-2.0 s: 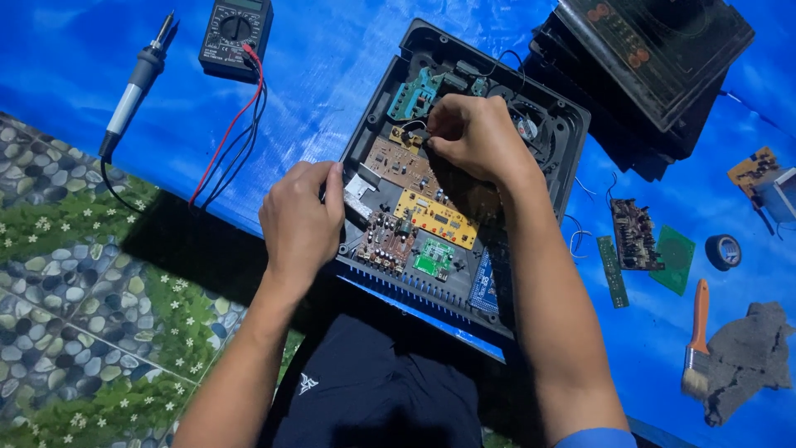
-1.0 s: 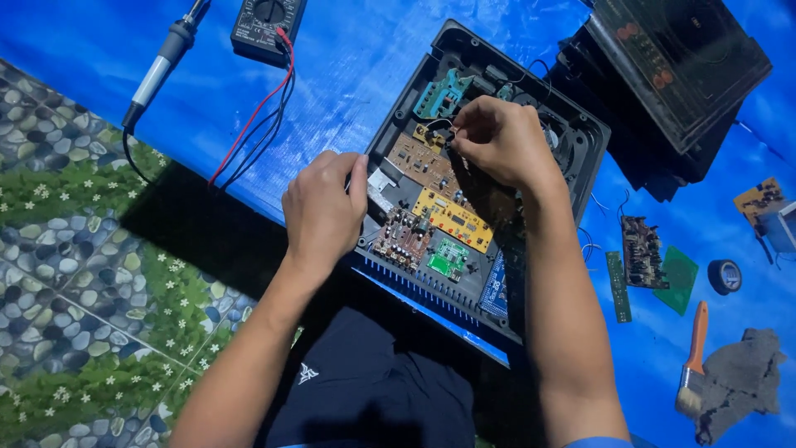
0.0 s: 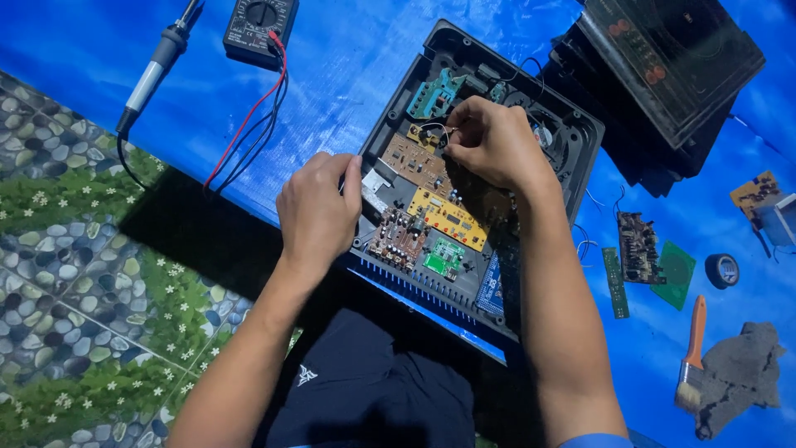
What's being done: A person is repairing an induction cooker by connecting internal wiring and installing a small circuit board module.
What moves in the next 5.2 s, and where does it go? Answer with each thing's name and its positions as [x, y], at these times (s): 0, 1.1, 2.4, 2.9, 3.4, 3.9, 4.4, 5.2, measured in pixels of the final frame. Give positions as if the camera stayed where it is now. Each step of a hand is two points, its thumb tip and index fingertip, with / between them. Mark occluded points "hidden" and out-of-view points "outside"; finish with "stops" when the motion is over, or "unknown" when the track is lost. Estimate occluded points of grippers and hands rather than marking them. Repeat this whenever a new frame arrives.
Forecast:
thin white wire: [595, 200] [595, 200] [595, 200] [598, 193] [590, 202] [680, 161] [691, 100] [697, 93]
left hand: [356, 159]/[356, 166] [354, 160]/[356, 166] [349, 148]/[346, 131] [411, 228]/[423, 210] [473, 259]/[497, 246] [537, 205]/[544, 153] [604, 99]/[592, 99] [617, 90]/[609, 98]
right hand: [452, 150]/[452, 125] [461, 117]/[457, 102] [587, 198]/[592, 184] [584, 199]/[588, 205] [575, 210]/[577, 216] [648, 171]/[647, 155] [642, 112]/[645, 92] [644, 118]/[636, 112]

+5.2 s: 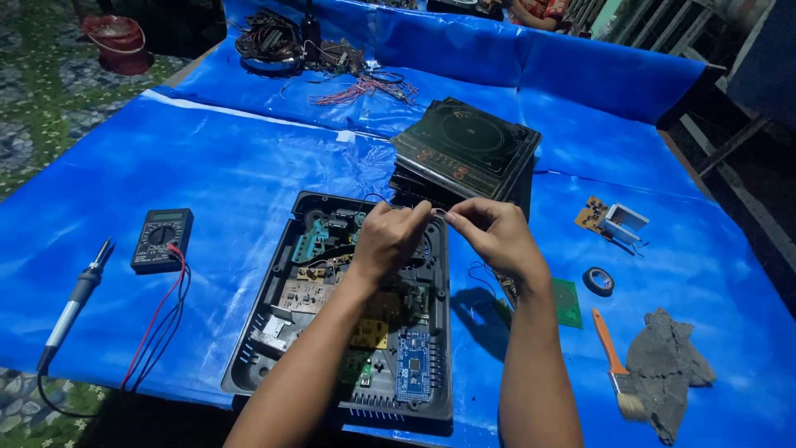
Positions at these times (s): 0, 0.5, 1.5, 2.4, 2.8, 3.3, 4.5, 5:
thin white wire: [439, 210] [436, 216] [435, 216] [438, 218] [432, 204] [420, 197] [402, 215] [407, 204]
left hand: [426, 212]/[426, 217] [423, 212]/[422, 219] [422, 215]/[420, 221] [424, 216]/[422, 222] [413, 210]/[412, 211] [408, 203]/[418, 210] [359, 193]/[373, 206] [358, 194]/[372, 209]
right hand: [454, 221]/[448, 219] [451, 232]/[450, 227] [456, 225]/[450, 224] [458, 223]/[455, 220] [467, 212]/[460, 211] [414, 239]/[404, 220] [449, 200]/[440, 195] [460, 196]/[458, 187]

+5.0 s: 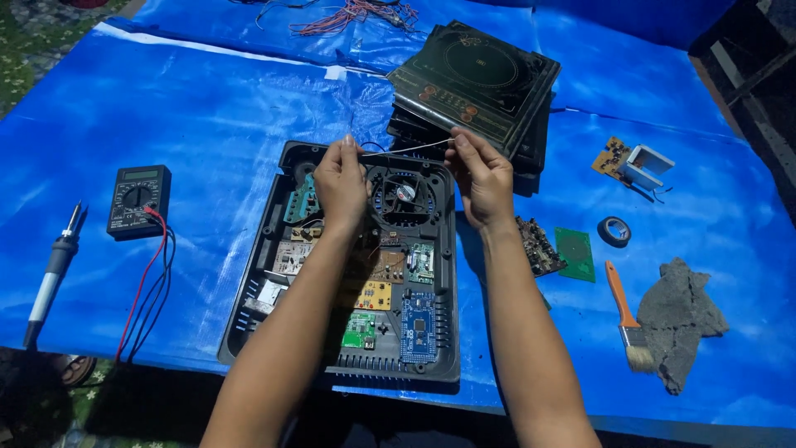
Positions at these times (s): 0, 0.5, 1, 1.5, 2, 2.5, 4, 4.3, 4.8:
thin white wire: [400, 151] [407, 150] [405, 155] [382, 168] [379, 185] [350, 141] [417, 140] [422, 146] [425, 155]
left hand: [343, 140]/[361, 157] [347, 137]/[366, 155] [354, 133]/[368, 152] [334, 128]/[350, 146] [338, 129]/[352, 143] [333, 119]/[348, 125] [402, 147]/[406, 167] [407, 151]/[413, 168] [410, 157]/[409, 171]
right hand: [460, 140]/[458, 130] [464, 139]/[462, 134] [458, 147]/[459, 144] [439, 192]/[437, 189] [428, 215]/[426, 215] [489, 221]/[486, 205] [435, 143]/[434, 135] [438, 143]/[434, 138] [444, 159]/[439, 159]

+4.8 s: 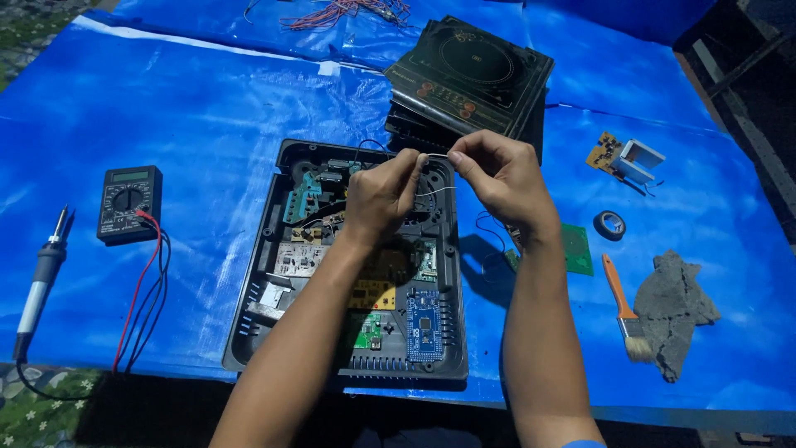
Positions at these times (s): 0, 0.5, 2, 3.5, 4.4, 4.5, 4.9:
thin white wire: [435, 156] [439, 154] [419, 130] [421, 143] [419, 167] stops
left hand: [421, 158]/[418, 172] [423, 157]/[420, 171] [400, 141]/[402, 157] [408, 155]/[418, 177] [408, 168]/[409, 183] [408, 169]/[406, 184] [404, 171]/[396, 182]
right hand: [455, 159]/[450, 159] [457, 154]/[451, 157] [504, 132]/[498, 133] [421, 162]/[419, 145] [425, 168]/[420, 160] [425, 171]/[419, 163] [434, 170]/[428, 161]

